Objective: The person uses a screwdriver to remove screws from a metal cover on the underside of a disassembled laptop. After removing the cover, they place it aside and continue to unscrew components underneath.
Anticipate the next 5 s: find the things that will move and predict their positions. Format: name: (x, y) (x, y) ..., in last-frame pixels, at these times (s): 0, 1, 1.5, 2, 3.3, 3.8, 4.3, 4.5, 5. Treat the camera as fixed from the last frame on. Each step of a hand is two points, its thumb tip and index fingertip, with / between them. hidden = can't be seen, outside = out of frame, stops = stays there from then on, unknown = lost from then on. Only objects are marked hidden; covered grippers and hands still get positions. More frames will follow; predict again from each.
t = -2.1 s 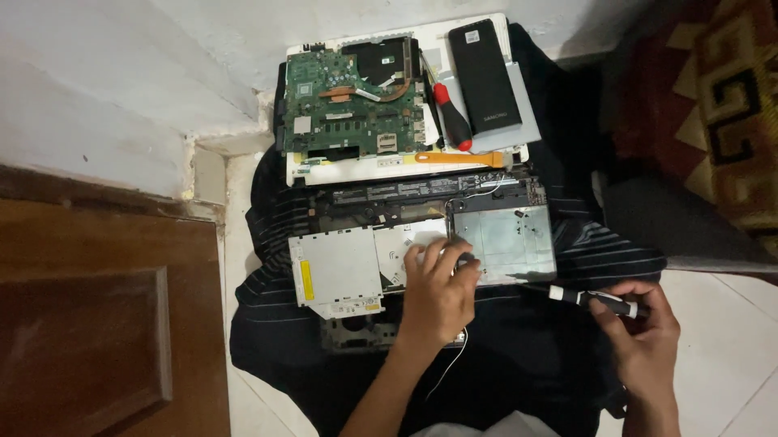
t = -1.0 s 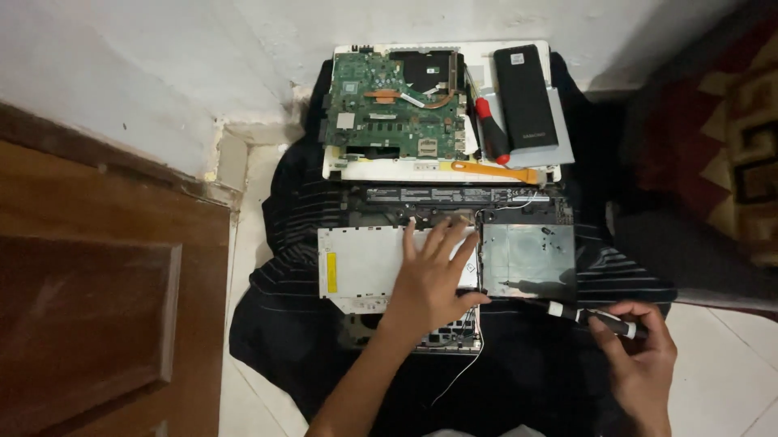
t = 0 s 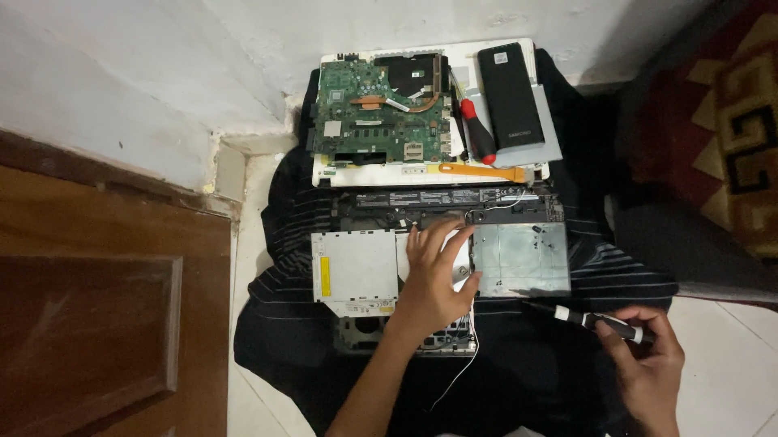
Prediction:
black and white screwdriver: (592, 320) (483, 294) (474, 288) (466, 282) (492, 269) (492, 272) (494, 272) (493, 273) (489, 277)
left hand: (480, 275)/(474, 230) (415, 305)/(384, 237) (413, 303)/(383, 235) (415, 304)/(391, 237) (406, 306)/(397, 255) (413, 302)/(398, 255) stops
right hand: (602, 325)/(616, 319) (458, 291)/(470, 271) (445, 286)/(454, 275) (430, 284)/(452, 267) (463, 271)/(479, 263) (465, 272)/(478, 264) (468, 272)/(479, 261) (469, 273)/(480, 261) (463, 277)/(477, 259)

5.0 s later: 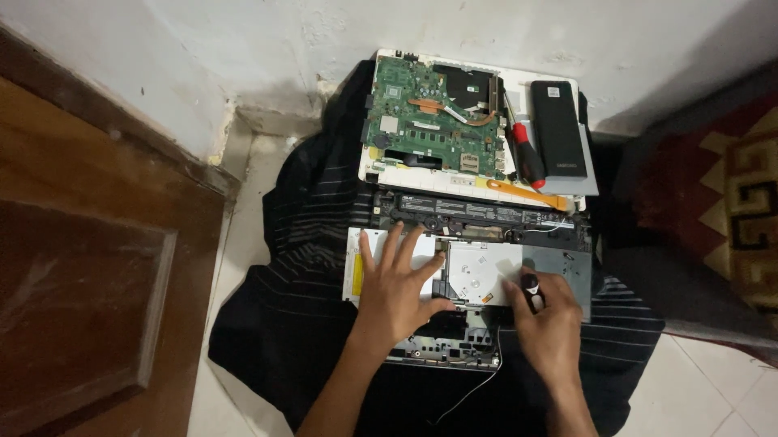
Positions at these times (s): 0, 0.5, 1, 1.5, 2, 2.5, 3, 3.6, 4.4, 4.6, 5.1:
black and white screwdriver: (532, 290) (530, 289) (488, 281) (486, 286) (497, 284) (506, 282) (505, 277) (506, 274) (510, 300) (510, 303) (517, 286)
right hand: (507, 287)/(519, 272) (496, 291)/(519, 264) (461, 299)/(485, 256) (466, 306)/(489, 264) (468, 308)/(458, 278) (493, 313)/(495, 253) (497, 306)/(499, 254) (492, 303)/(503, 261) (499, 310)/(507, 289) (500, 310)/(505, 292) (498, 309)/(519, 249)

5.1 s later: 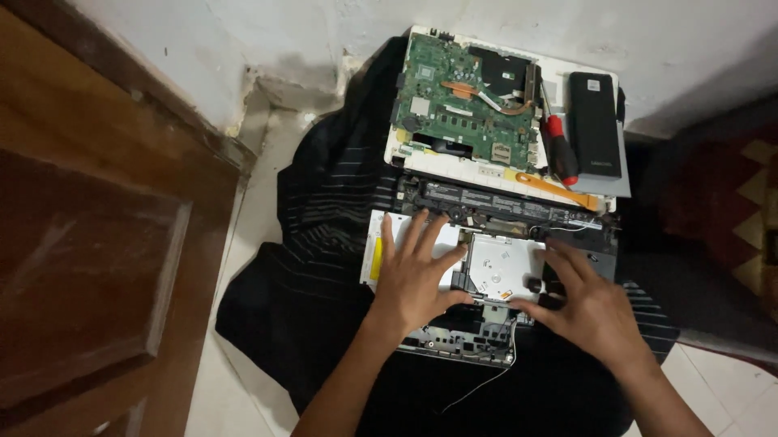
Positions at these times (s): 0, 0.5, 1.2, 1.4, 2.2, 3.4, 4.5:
black and white screwdriver: (539, 286) (548, 281) (541, 291) (550, 291) (573, 267) (571, 264) (633, 295)
right hand: (516, 308)/(544, 249) (529, 292)/(539, 257) (515, 295)/(533, 257) (523, 296)/(538, 260) (545, 272)/(554, 245) (539, 271)/(559, 241) (601, 282)/(597, 288)

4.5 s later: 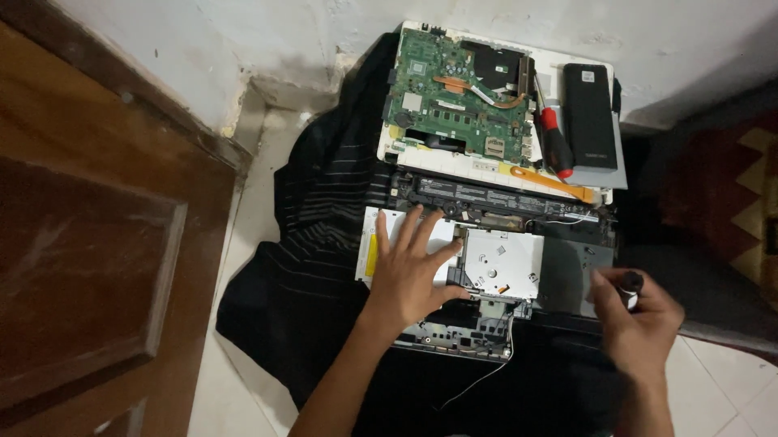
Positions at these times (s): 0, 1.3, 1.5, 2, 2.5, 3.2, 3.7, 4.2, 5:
black and white screwdriver: (630, 288) (596, 316) (568, 339) (519, 314) (568, 327) (616, 375) (618, 391) (607, 397) (607, 390)
left hand: (468, 294)/(461, 243) (462, 275)/(465, 254) (462, 278)/(465, 258) (460, 281)/(464, 261) (490, 312)/(483, 284) (538, 349)/(539, 349) (522, 353)/(525, 359) (505, 357)/(507, 362) (505, 365)/(507, 367)
right hand: (597, 275)/(594, 281) (577, 304)/(555, 304) (576, 328)/(548, 316) (520, 320)/(520, 305) (605, 335)/(576, 324) (662, 385)/(638, 364) (656, 407)/(636, 383) (633, 410)/(616, 392) (637, 402)/(620, 379)

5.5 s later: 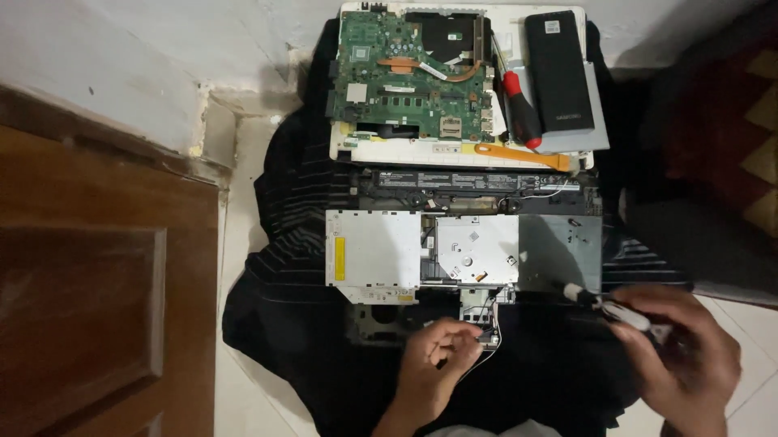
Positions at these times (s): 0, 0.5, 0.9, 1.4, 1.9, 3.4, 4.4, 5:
black and white screwdriver: (611, 310) (573, 283) (563, 276) (556, 276) (553, 274) (623, 271) (528, 298) (535, 295)
left hand: (479, 344)/(483, 334) (512, 324)/(508, 297) (512, 323)/(507, 290) (512, 323)/(506, 287) (514, 325)/(508, 283) (500, 272)/(499, 262) (497, 295)/(489, 225) (502, 291)/(494, 217)
right hand: (616, 321)/(636, 303) (564, 299)/(577, 274) (552, 292)/(566, 269) (546, 294)/(560, 270) (541, 293)/(554, 261) (637, 263)/(650, 256) (522, 304)/(507, 261) (509, 289)/(513, 268)

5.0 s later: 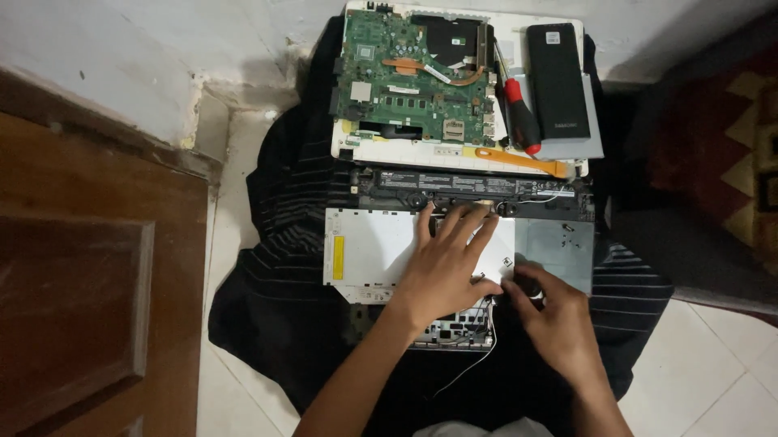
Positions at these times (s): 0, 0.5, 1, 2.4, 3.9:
black and white screwdriver: (532, 295) (545, 288) (547, 279) (547, 272) (545, 272)
left hand: (501, 290)/(495, 217) (503, 290)/(495, 217) (503, 293)/(499, 221) (432, 229)/(433, 203) (425, 222)/(432, 216)
right hand: (508, 289)/(511, 268) (516, 282)/(510, 275) (512, 267)/(515, 284) (512, 265)/(519, 271) (511, 263)/(513, 272)

